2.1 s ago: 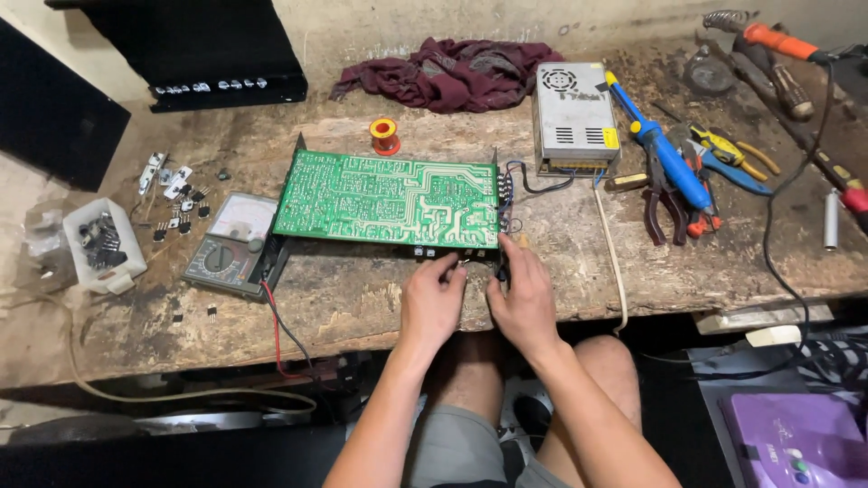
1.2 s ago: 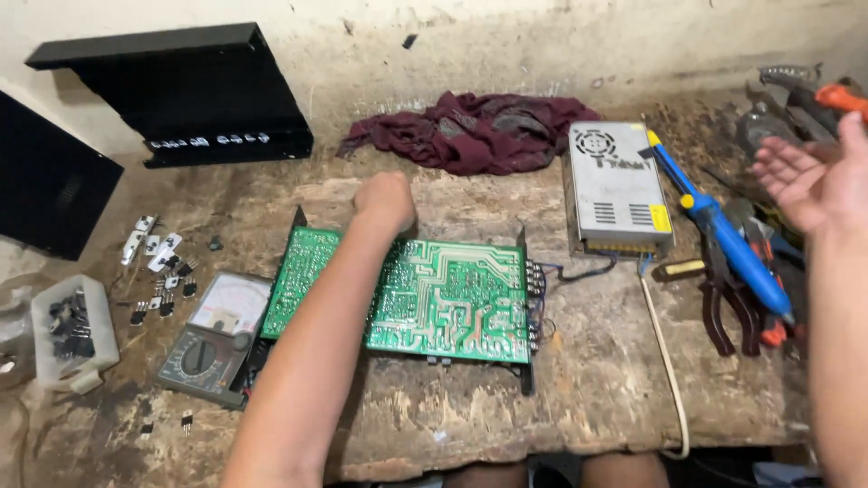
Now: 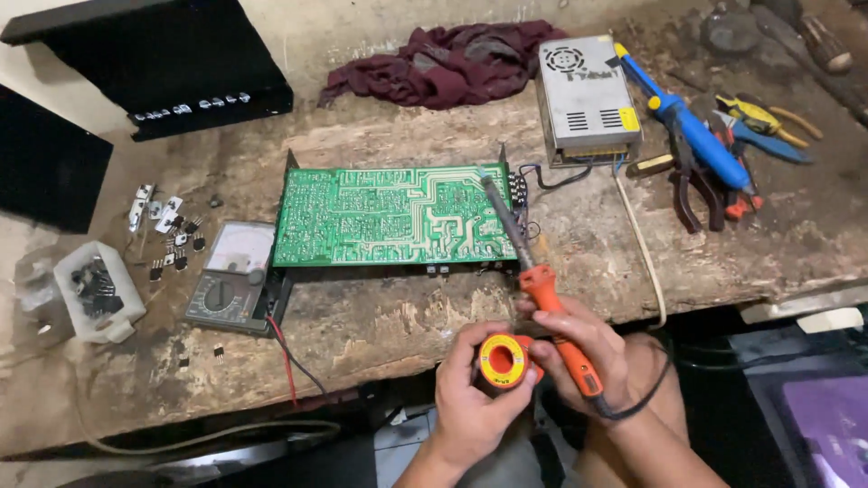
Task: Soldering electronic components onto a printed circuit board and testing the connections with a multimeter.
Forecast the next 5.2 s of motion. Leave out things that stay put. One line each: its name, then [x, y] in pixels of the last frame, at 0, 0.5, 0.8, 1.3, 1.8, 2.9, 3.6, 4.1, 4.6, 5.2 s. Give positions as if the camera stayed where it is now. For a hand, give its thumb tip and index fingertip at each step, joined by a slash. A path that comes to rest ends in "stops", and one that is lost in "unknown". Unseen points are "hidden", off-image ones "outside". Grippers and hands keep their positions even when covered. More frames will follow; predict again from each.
orange and yellow solder spool: [506, 359] [502, 332] [476, 307] [471, 295] [469, 298] [467, 298] [344, 332] [317, 317] [295, 335] [291, 336]
orange-handled soldering iron: [540, 287] [556, 292] [571, 275] [589, 293] [578, 302] [578, 304] [611, 313] [550, 251] [569, 198] [627, 280]
green printed circuit board: [396, 216] [396, 216] [396, 216] [396, 216] [396, 216] [396, 216] [396, 216] [404, 217] [429, 222] [421, 224]
left hand: [531, 372]/[503, 331] [530, 331]/[506, 303] [505, 298]/[471, 282] [483, 284]/[459, 270] [480, 285]/[459, 273] [474, 287]/[456, 274] [368, 309]/[336, 307] [348, 298]/[295, 284] [322, 326]/[290, 322] [489, 311]/[482, 297]
right hand: [541, 350]/[538, 318] [558, 334]/[568, 325] [559, 316]/[567, 311] [618, 320]/[610, 309] [603, 331]/[592, 320] [606, 330]/[592, 322] [649, 340]/[634, 327] [530, 287]/[538, 266] [563, 247]/[557, 210] [641, 334]/[643, 298]

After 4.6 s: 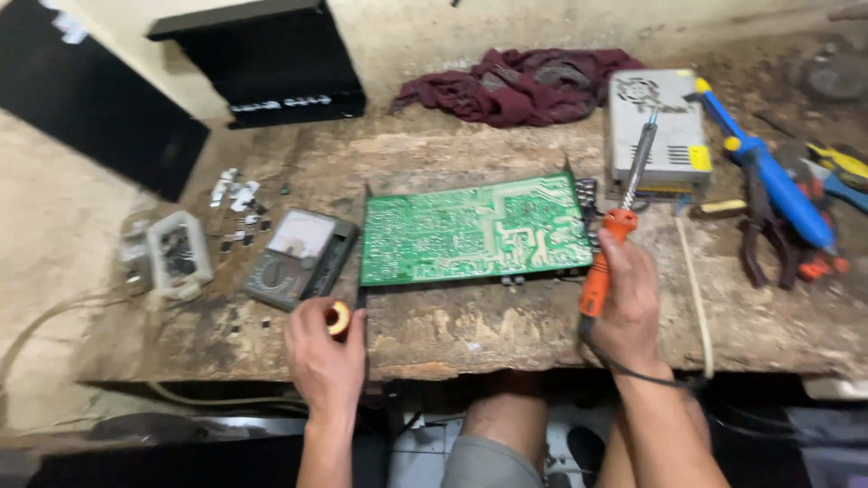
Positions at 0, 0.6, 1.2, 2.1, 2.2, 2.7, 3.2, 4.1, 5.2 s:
orange-handled soldering iron: [618, 228] [670, 320] [652, 351] [642, 344] [642, 345] [644, 346] [645, 346] [653, 349] [644, 348]
left hand: [360, 314]/[332, 305] [520, 327]/[515, 313] [552, 284]/[549, 278] stops
right hand: [606, 276]/[604, 238] [676, 378]/[686, 342] [682, 376]/[675, 356] [672, 368]/[662, 348] [674, 368]/[664, 348] [676, 369]/[665, 349] [678, 372]/[666, 352] [689, 379]/[681, 360] [678, 374]/[668, 357]

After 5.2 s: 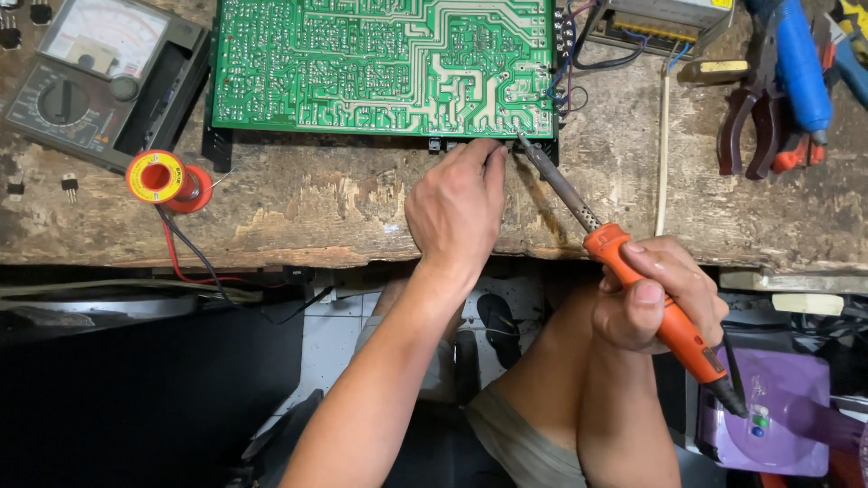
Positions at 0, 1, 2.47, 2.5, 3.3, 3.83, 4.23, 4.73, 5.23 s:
orange and yellow solder spool: [168, 182] [168, 182] [168, 182] [168, 182] [162, 176] [297, 241] [489, 236] outside [455, 49]
orange-handled soldering iron: [609, 245] [606, 242] [619, 246] [619, 247] [824, 192] [620, 216] [584, 222] [653, 229] [624, 225]
left hand: [500, 151]/[496, 143] [502, 150]/[496, 146] [501, 150]/[494, 146] [501, 150]/[495, 147] [207, 194]/[166, 149] [319, 252]/[262, 212] [494, 268]/[470, 191] [463, 35]/outside [451, 73]/outside
right hand: [649, 281]/[636, 257] [637, 277]/[629, 251] [660, 291]/[651, 265] [661, 291]/[651, 266] [795, 252]/[842, 220] [585, 299]/[616, 250] [551, 253]/[577, 255] [679, 285]/[681, 253] [674, 253]/[663, 236]

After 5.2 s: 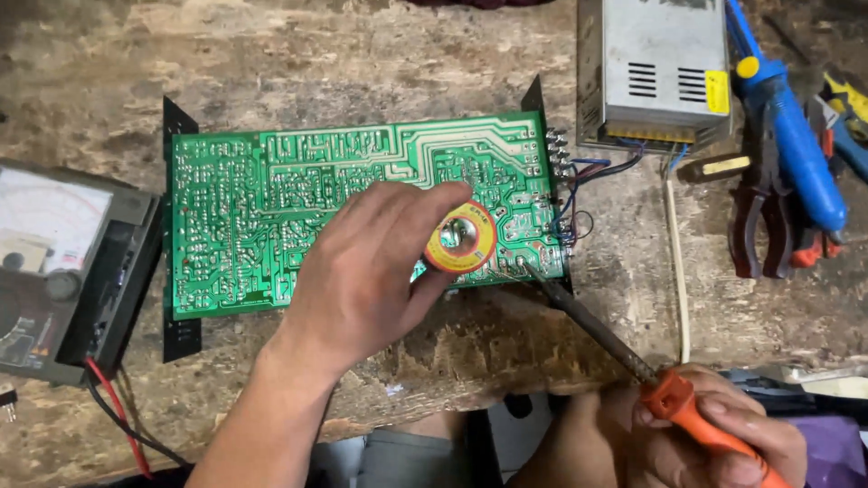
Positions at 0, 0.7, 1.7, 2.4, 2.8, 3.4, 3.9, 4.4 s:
right hand: [743, 457]/[716, 410] [754, 476]/[717, 425] [741, 460]/[709, 417] [741, 459]/[705, 421] [739, 455]/[704, 418] [748, 477]/[708, 418] stops

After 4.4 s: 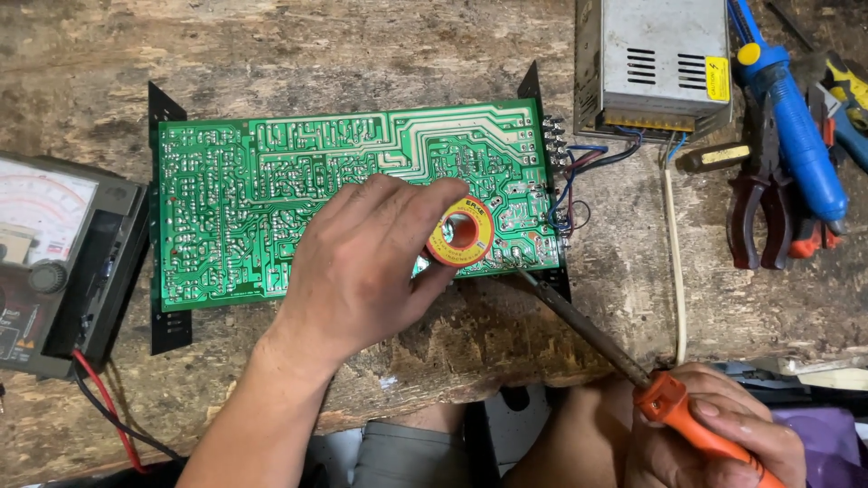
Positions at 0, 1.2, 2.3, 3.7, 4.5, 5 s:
orange and yellow solder spool: [460, 232] [461, 234] [466, 234] [476, 240] [479, 243] [482, 244]
orange-handled soldering iron: [663, 399] [657, 395] [657, 396] [589, 433] stops
left hand: [446, 245]/[455, 187] [447, 247]/[457, 190] [458, 251]/[462, 188] [470, 256]/[473, 200] [477, 256]/[477, 200] [473, 261]/[482, 206]
right hand: [749, 467]/[705, 406] [737, 445]/[697, 407] [744, 449]/[695, 407] [607, 444]/[606, 464] [607, 437]/[603, 458] unknown

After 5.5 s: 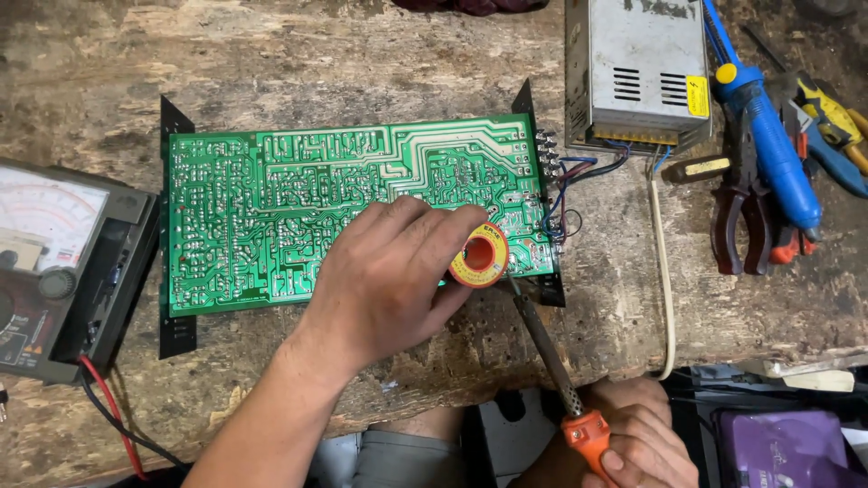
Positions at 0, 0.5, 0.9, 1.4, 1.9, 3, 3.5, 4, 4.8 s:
orange and yellow solder spool: [477, 253] [478, 247] [482, 245] [490, 249] [482, 244] [483, 252] [482, 253] [472, 240] [407, 195]
orange-handled soldering iron: [586, 432] [599, 434] [597, 430] [590, 433] [595, 440] [593, 432] [593, 433] [598, 437] outside
left hand: [469, 269]/[477, 217] [465, 262]/[476, 204] [469, 263]/[480, 203] [483, 267]/[488, 210] [469, 257]/[480, 200] [477, 268]/[484, 212] [477, 268]/[483, 212] [464, 254]/[468, 198] [415, 224]/[399, 153]
right hand: [645, 400]/[669, 412] [652, 401]/[672, 419] [653, 399]/[672, 420] [655, 403]/[664, 421] [624, 440]/[613, 469] [629, 433]/[612, 446] [628, 434]/[617, 439] [645, 439]/[638, 434] outside/[856, 397]

